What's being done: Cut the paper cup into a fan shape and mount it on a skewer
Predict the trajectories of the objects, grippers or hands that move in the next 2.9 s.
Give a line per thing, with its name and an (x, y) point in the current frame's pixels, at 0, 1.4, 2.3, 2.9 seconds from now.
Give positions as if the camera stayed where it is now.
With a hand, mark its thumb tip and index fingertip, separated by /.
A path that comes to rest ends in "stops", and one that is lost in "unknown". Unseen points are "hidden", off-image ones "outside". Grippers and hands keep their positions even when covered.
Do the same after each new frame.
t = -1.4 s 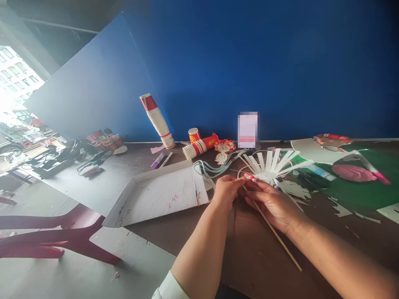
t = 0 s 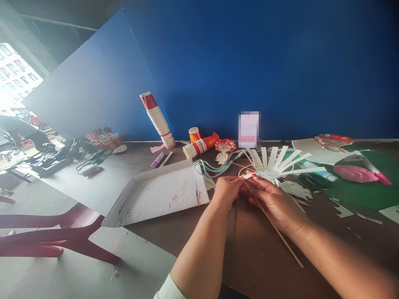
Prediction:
wooden skewer: (274, 225) (275, 230) (277, 229) (281, 230)
left hand: (246, 177)/(248, 184) (250, 179)/(249, 186) (252, 177)/(245, 184) (256, 179)/(248, 184)
right hand: (246, 190)/(245, 173) (264, 176)/(255, 170) (263, 173)/(253, 168) (262, 173)/(253, 167)

